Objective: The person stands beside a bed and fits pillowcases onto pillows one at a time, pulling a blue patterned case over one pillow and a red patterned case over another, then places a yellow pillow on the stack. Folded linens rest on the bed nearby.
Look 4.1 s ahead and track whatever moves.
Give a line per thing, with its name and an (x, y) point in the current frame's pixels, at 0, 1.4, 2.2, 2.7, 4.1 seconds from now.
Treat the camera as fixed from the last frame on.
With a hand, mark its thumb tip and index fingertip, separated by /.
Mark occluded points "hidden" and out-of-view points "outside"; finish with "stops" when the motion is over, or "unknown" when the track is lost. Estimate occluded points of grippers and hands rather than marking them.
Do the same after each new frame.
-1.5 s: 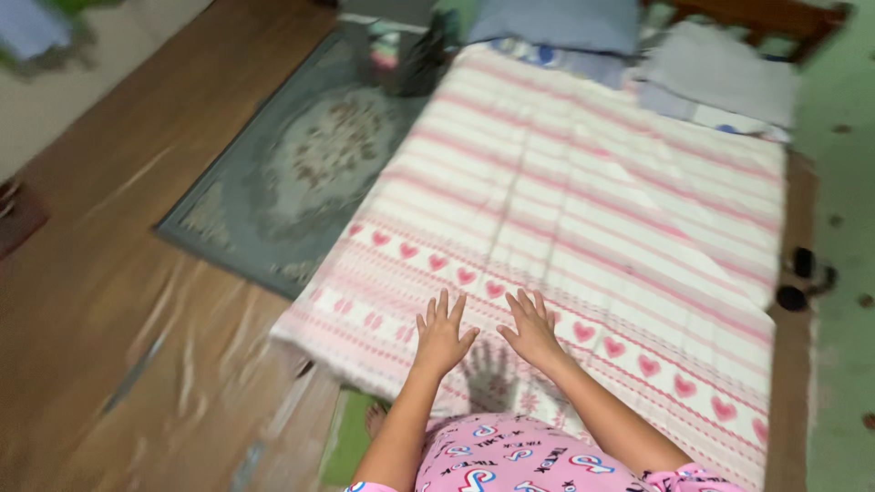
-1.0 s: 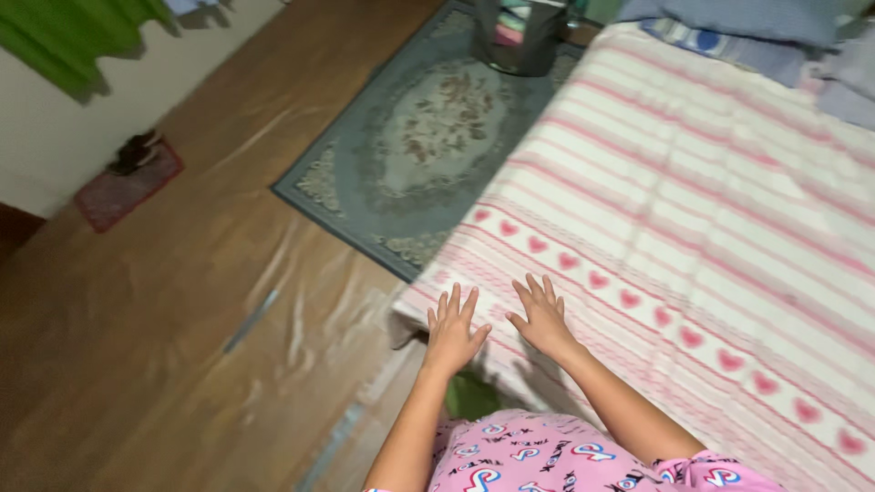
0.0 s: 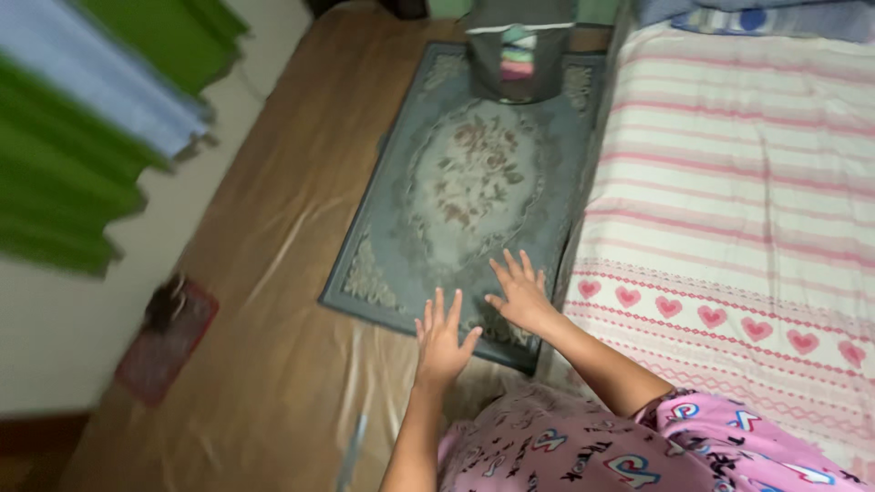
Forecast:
light blue polka-dot pillowcase: (752, 5) (752, 5) (752, 5) (752, 5) outside
left hand: (479, 331)/(456, 291) (559, 87)/(566, 57) (655, 59)/(680, 37) (672, 56)/(693, 45) outside
right hand: (488, 301)/(493, 260) (594, 96)/(618, 79) (660, 68)/(689, 68) (652, 70)/(678, 76) (801, 12)/(807, 5)

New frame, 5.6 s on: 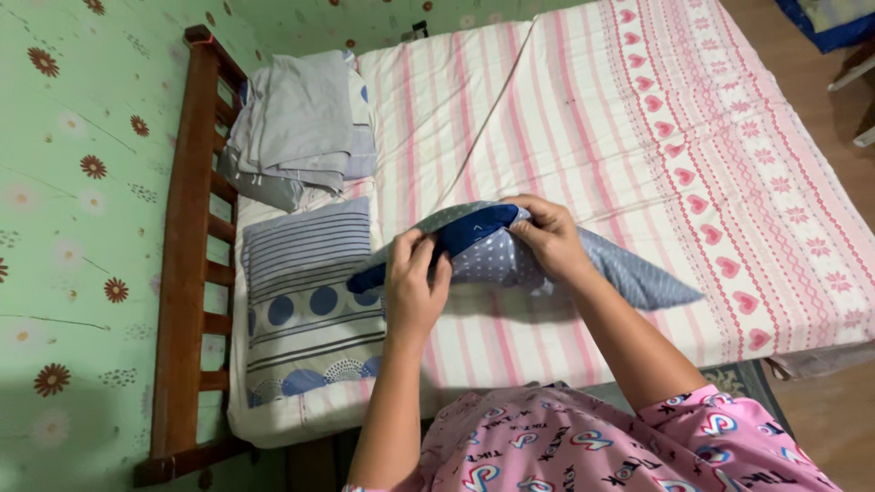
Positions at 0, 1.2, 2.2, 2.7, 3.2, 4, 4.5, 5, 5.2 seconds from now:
light blue polka-dot pillowcase: (547, 253) (460, 290) (516, 320) (507, 322) (504, 306) (510, 310) (499, 302) (512, 306) (503, 293)
dark blue pillow with Z pattern: (465, 232) (460, 327) (564, 262) (542, 266) (599, 292) (597, 300) (606, 287) (602, 286) (618, 282)
left hand: (446, 257)/(434, 236) (521, 298)/(527, 266) (480, 293)/(469, 260) (421, 304)/(413, 298) (485, 290)/(486, 282) (481, 290)/(483, 284) (460, 289)/(459, 281) (480, 278)/(469, 254) (538, 296)/(518, 243)
right hand: (511, 224)/(502, 209) (575, 268)/(560, 261) (644, 206)/(644, 206) (641, 209)/(641, 209) (506, 306)/(507, 282) (515, 297)/(521, 292) (554, 268)/(558, 268) (554, 271)/(554, 265) (534, 282)/(536, 270)

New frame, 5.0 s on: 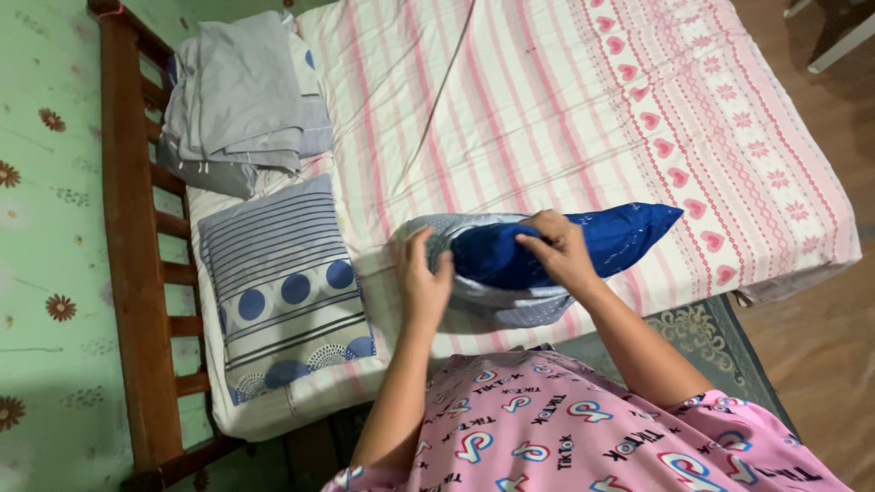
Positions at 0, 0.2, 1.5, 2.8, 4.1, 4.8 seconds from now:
light blue polka-dot pillowcase: (479, 280) (465, 272) (499, 287) (473, 288) (484, 304) (472, 286)
dark blue pillow with Z pattern: (567, 249) (582, 244) (438, 263) (434, 253) (499, 246) (560, 238)
left hand: (445, 253)/(430, 231) (503, 268)/(477, 217) (490, 249)/(442, 193) (432, 234)/(416, 204) (425, 258)/(420, 249) (455, 256)/(446, 232)
right hand: (519, 239)/(518, 232) (500, 252)/(500, 239) (496, 217)/(500, 201) (522, 222)/(532, 181) (541, 188)/(592, 135) (509, 225)/(516, 226)

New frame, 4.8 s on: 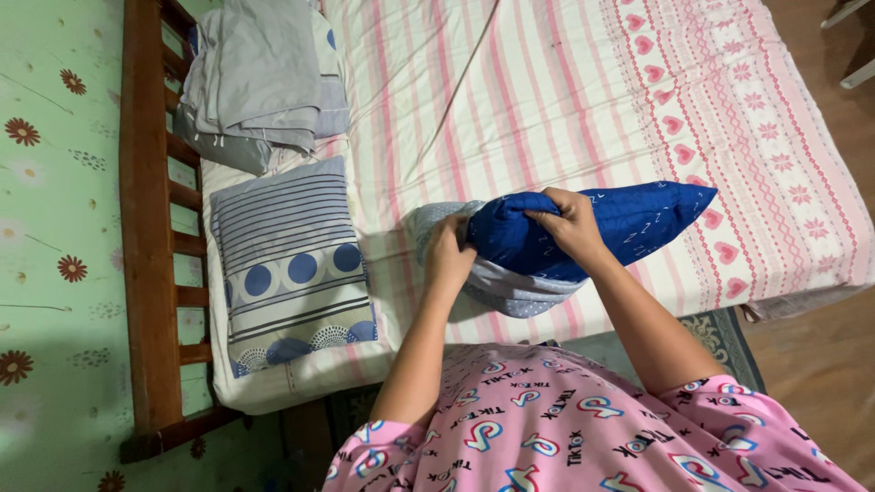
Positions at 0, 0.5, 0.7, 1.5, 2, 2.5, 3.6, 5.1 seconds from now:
light blue polka-dot pillowcase: (485, 273) (452, 249) (401, 226) (385, 225) (418, 229) (419, 226) (454, 244) (456, 212)
dark blue pillow with Z pattern: (581, 230) (581, 199) (552, 212) (525, 270) (523, 288) (558, 275) (580, 244) (584, 245)
left hand: (470, 241)/(462, 217) (390, 221)/(389, 216) (410, 188)/(413, 179) (427, 240)/(415, 219) (401, 224)/(396, 219) (467, 228)/(461, 216) (384, 232)/(381, 223) (446, 248)/(446, 252)
right hand: (529, 213)/(536, 214) (665, 156)/(668, 140) (655, 177)/(654, 156) (469, 261)/(473, 243) (495, 287)/(505, 274) (485, 266)/(501, 214) (560, 186)/(565, 176) (637, 264)/(627, 256)

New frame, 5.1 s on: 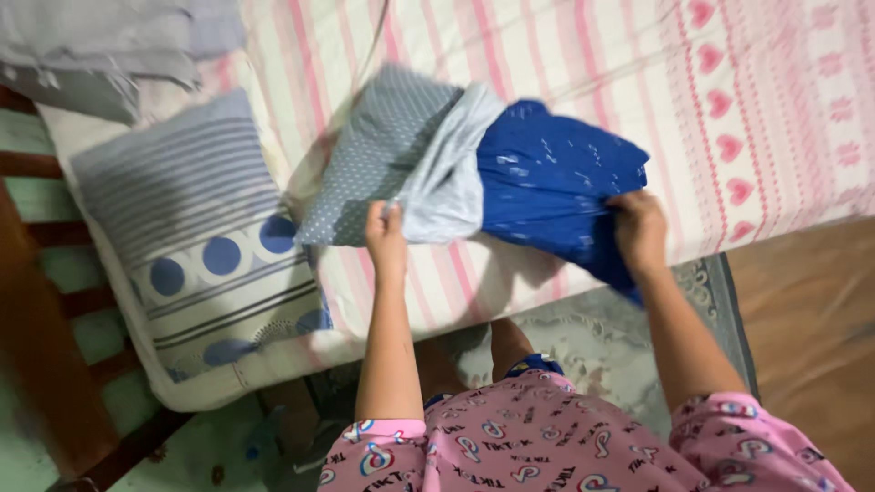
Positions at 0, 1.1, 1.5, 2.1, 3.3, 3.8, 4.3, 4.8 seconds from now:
light blue polka-dot pillowcase: (403, 157) (408, 198) (405, 207) (402, 214) (352, 246) (359, 156) (374, 156) (380, 164)
dark blue pillow with Z pattern: (563, 189) (554, 204) (537, 219) (534, 239) (524, 281) (506, 217) (506, 195) (520, 200)
left hand: (396, 205)/(397, 210) (419, 230)/(418, 226) (376, 260)/(378, 256) (437, 235)/(432, 227) (386, 213)/(381, 199) (388, 187)/(379, 167) (403, 255)/(387, 246) (371, 251)/(364, 246)
right hand: (625, 213)/(615, 204) (505, 232)/(493, 214) (494, 281)/(483, 260) (472, 181)/(480, 149) (481, 272)/(467, 251) (488, 171)/(481, 143) (420, 275)/(404, 240) (484, 232)/(459, 225)

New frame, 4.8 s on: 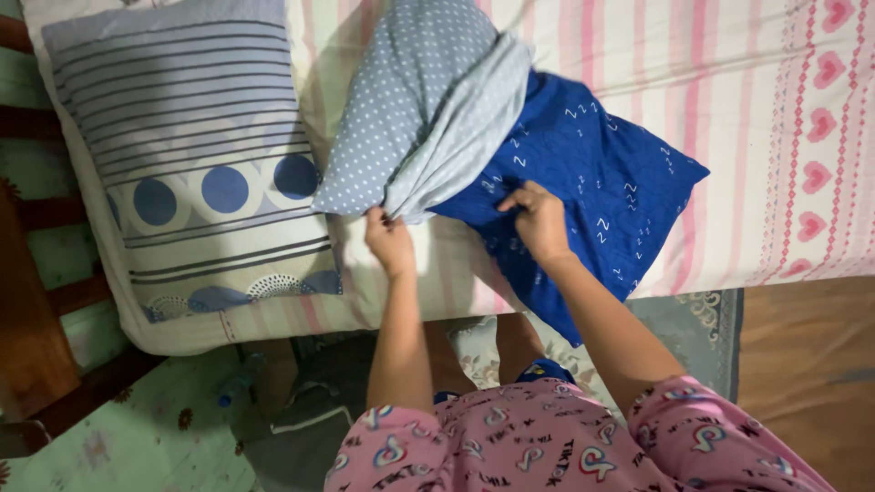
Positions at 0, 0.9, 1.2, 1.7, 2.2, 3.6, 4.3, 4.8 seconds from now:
light blue polka-dot pillowcase: (424, 116) (373, 109) (371, 111) (376, 138) (356, 103) (370, 128) (368, 141) (366, 160)
dark blue pillow with Z pattern: (581, 191) (531, 191) (536, 198) (544, 230) (520, 220) (551, 142) (550, 144) (544, 132)
left hand: (394, 214)/(388, 207) (346, 139)/(337, 116) (382, 158)/(365, 133) (462, 147)/(452, 105) (403, 116)/(396, 93) (346, 171)/(352, 149) (407, 93)/(403, 74) (365, 136)/(373, 112)
right hand: (530, 219)/(505, 206) (483, 269)/(459, 260) (484, 127)/(488, 101) (462, 201)/(483, 164) (609, 173)/(599, 154) (492, 206)/(508, 159) (495, 219)/(511, 173) (411, 112)/(423, 53)

